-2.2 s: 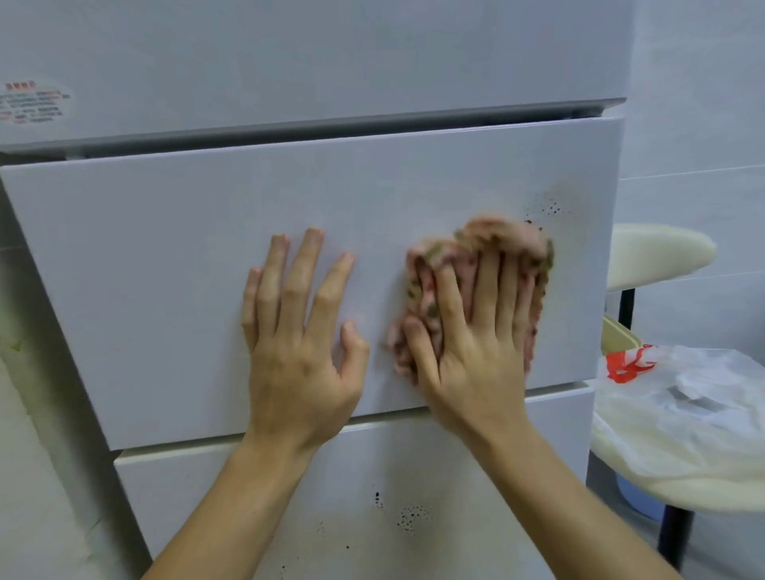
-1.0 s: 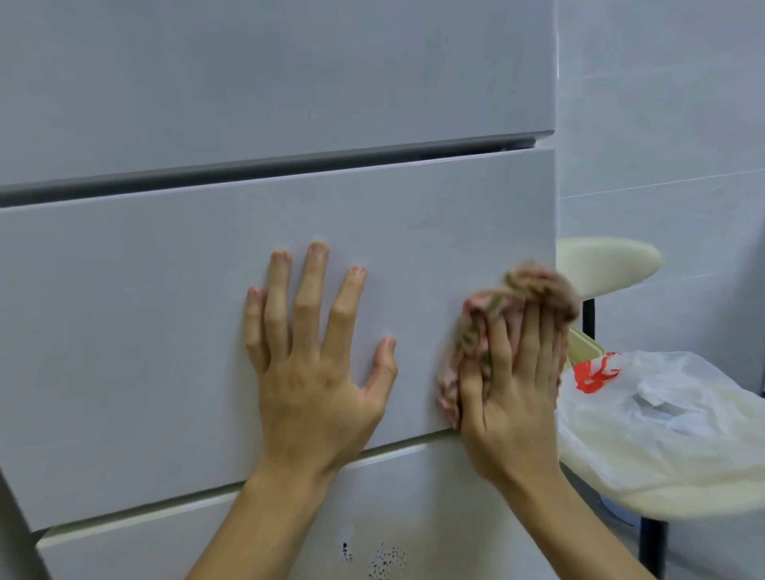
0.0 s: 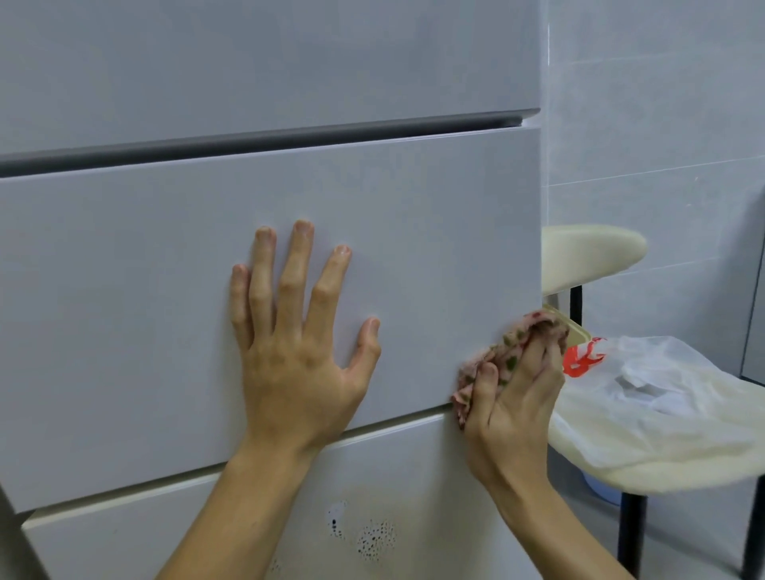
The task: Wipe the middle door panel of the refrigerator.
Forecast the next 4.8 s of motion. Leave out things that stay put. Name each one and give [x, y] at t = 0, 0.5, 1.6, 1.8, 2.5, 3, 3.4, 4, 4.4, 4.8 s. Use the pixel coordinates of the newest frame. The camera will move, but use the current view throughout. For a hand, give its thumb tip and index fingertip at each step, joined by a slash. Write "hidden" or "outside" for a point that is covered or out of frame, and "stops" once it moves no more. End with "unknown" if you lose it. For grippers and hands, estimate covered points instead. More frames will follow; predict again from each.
pink leaf-patterned cleaning cloth: [512, 356] [443, 242] [298, 401] [351, 224] [291, 287] [166, 412] [163, 229] [119, 251] [24, 382] [36, 484]
left hand: [359, 309]/[332, 245] [258, 315]/[259, 248] [185, 344]/[174, 277] [142, 348]/[120, 280] [63, 361]/[40, 301] [18, 382]/[4, 314] [14, 379]/outside outside outside outside/[6, 415]
right hand: [490, 362]/[552, 318] [404, 269]/[423, 208] [263, 435]/[246, 380] [306, 250]/[333, 182] [255, 318]/[276, 269] [149, 474]/[100, 415] [130, 267]/[140, 189] [111, 304]/[103, 230] [47, 455]/outside [76, 489]/[28, 440]

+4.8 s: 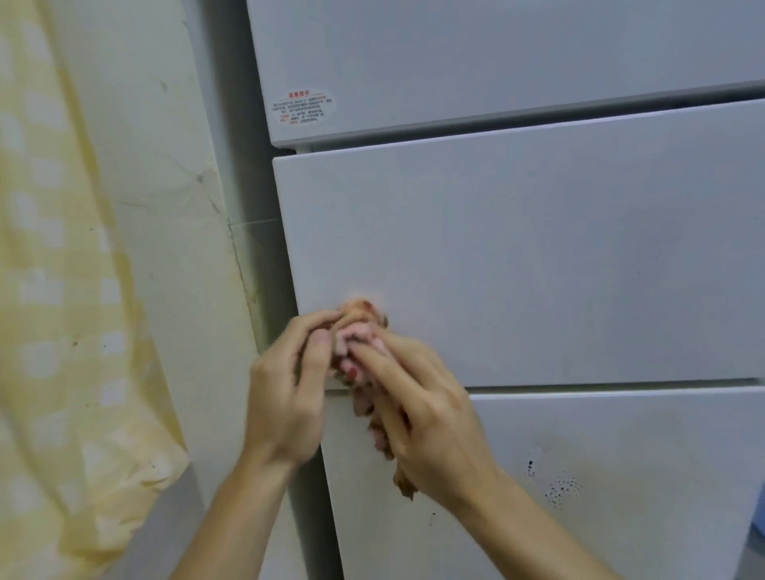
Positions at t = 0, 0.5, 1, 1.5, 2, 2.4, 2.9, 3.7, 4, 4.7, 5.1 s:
pink leaf-patterned cleaning cloth: [365, 365] [425, 444] [483, 481] [490, 550] [408, 468] [395, 475] [422, 467] [458, 455] [491, 455] [506, 480] [502, 505]
left hand: [322, 331]/[345, 315] [408, 365]/[433, 366] [459, 546]/[466, 447] [453, 453]/[470, 446] [345, 377]/[396, 374] [347, 377]/[376, 382] [341, 393]/[343, 403] [335, 392]/[347, 390] [348, 415]/[341, 386] [382, 463]/[380, 472] outside
right hand: [377, 376]/[360, 334] [448, 435]/[458, 379] [529, 427]/[523, 402] [491, 418]/[496, 424] [465, 459]/[442, 515] [433, 458]/[419, 490] [501, 421]/[495, 365] [579, 401]/[598, 341] [596, 403]/[609, 345] [584, 396]/[582, 351] [574, 394]/[584, 355]

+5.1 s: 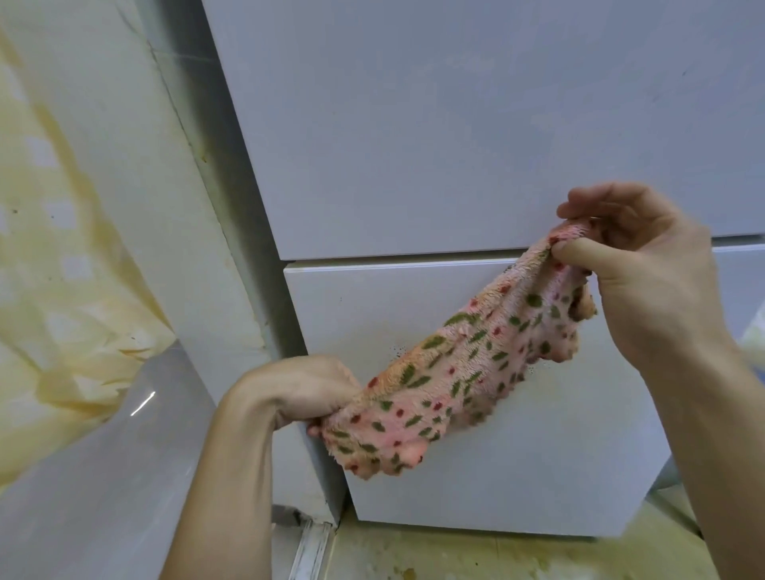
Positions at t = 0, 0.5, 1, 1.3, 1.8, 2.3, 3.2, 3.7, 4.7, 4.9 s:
pink leaf-patterned cleaning cloth: [466, 356] [567, 324] [512, 328] [514, 339] [425, 305] [429, 314] [426, 338] [408, 345] [390, 247] [389, 206]
left hand: [374, 428]/[344, 432] [431, 374]/[443, 400] [474, 400]/[485, 389] [425, 351]/[425, 335] [299, 285]/[288, 246] [275, 260]/[304, 289] [417, 277]/[424, 285] [383, 289]/[383, 288] [362, 222]/[363, 213] [329, 199]/[303, 181]
right hand: [556, 251]/[572, 199] [556, 231]/[578, 183] [545, 216]/[571, 175] [560, 222]/[590, 169] [535, 264]/[544, 212] [551, 238]/[547, 258] [449, 257]/[426, 269] [447, 302]/[465, 294] [383, 199]/[429, 178] [383, 207]/[376, 199]

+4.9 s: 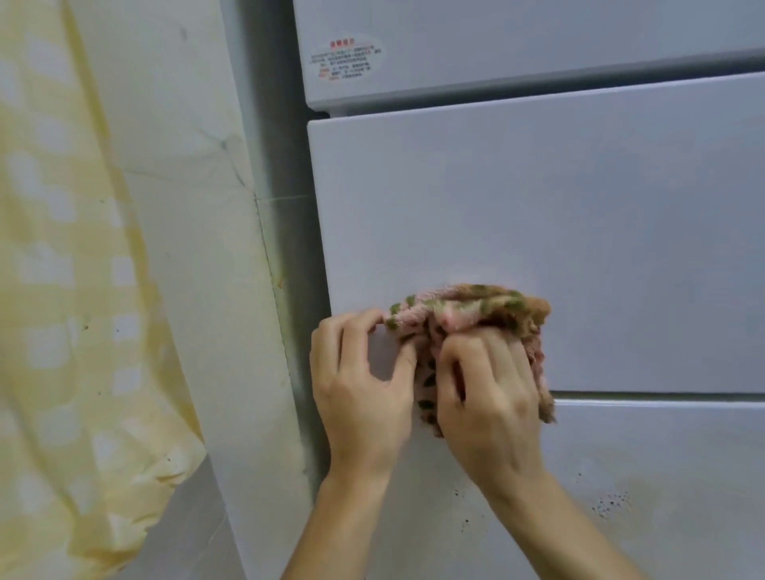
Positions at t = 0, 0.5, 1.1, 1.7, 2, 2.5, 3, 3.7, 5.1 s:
pink leaf-patterned cleaning cloth: [469, 347] [430, 227] [413, 357] [507, 376] [598, 254] [644, 371] [754, 176] outside outside
left hand: [405, 334]/[380, 316] [292, 263]/[280, 218] [290, 284]/[275, 239] [379, 290]/[374, 237] [411, 294]/[400, 238] [488, 299]/[457, 245] [545, 284]/[538, 228] [612, 283]/[616, 216] [681, 279]/[708, 207]
right hand: [460, 345]/[456, 341] [361, 257]/[389, 176] [386, 376]/[370, 330] [455, 396]/[466, 338] [514, 272]/[558, 202] [572, 385]/[604, 327] [674, 197]/[726, 120] outside outside

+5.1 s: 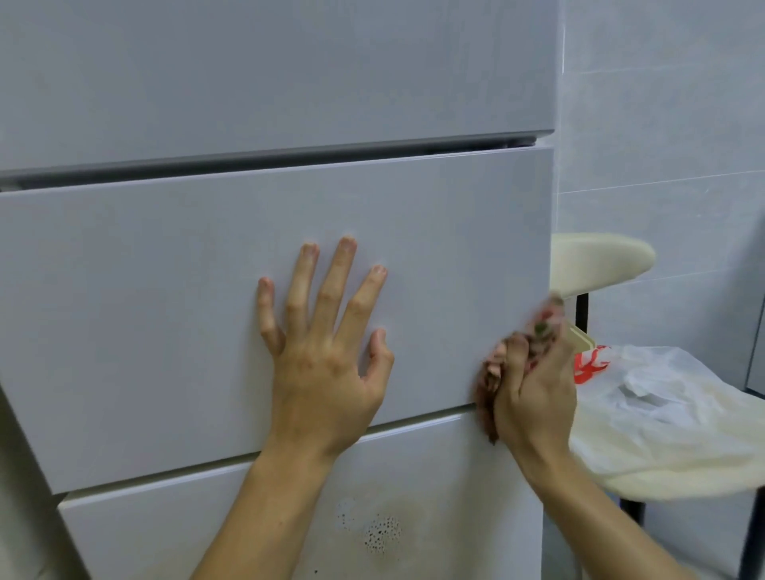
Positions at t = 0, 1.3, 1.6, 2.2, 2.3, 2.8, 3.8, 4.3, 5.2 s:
pink leaf-patterned cleaning cloth: [520, 359] [295, 389] [469, 324] [206, 433] [231, 416] [67, 384] [105, 459] [334, 352] [318, 424]
left hand: [370, 324]/[370, 264] [194, 379]/[166, 310] [180, 386]/[149, 320] [92, 409]/[63, 349] [78, 416]/[49, 355] outside outside [55, 485]/[14, 431] [129, 499]/[69, 450]
right hand: [520, 333]/[553, 302] [261, 416]/[246, 371] [447, 328]/[463, 278] [199, 460]/[164, 420] [242, 442]/[212, 403] [85, 418]/[18, 362] [125, 494]/[57, 446] [311, 366]/[325, 307] [301, 459]/[295, 399]

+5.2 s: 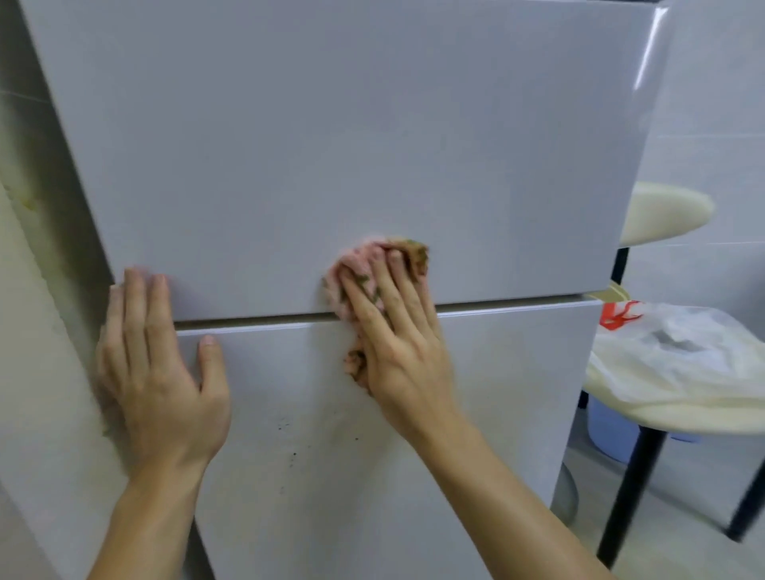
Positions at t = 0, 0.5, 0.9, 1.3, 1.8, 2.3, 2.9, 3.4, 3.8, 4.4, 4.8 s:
pink leaf-patterned cleaning cloth: [377, 297] [526, 282] [478, 304] [308, 320] [195, 434] [211, 349] [233, 437] [229, 525] [274, 375] [307, 391] [329, 484]
left hand: [200, 336]/[146, 280] [262, 318]/[227, 253] [254, 328]/[225, 267] [119, 402]/[98, 335] [120, 409]/[63, 354] [99, 411]/[62, 355] [112, 409]/[79, 358] [138, 414]/[103, 366] [190, 424]/[169, 374] [221, 430]/[218, 375] [251, 426]/[224, 376]
right hand: [355, 331]/[360, 265] [511, 282]/[544, 237] [460, 305]/[486, 264] [307, 335]/[288, 298] [200, 447]/[164, 418] [222, 370]/[195, 331] [230, 434]/[206, 418] [263, 511]/[240, 506] [306, 374]/[291, 368] [344, 387]/[328, 381] [357, 470]/[337, 471]

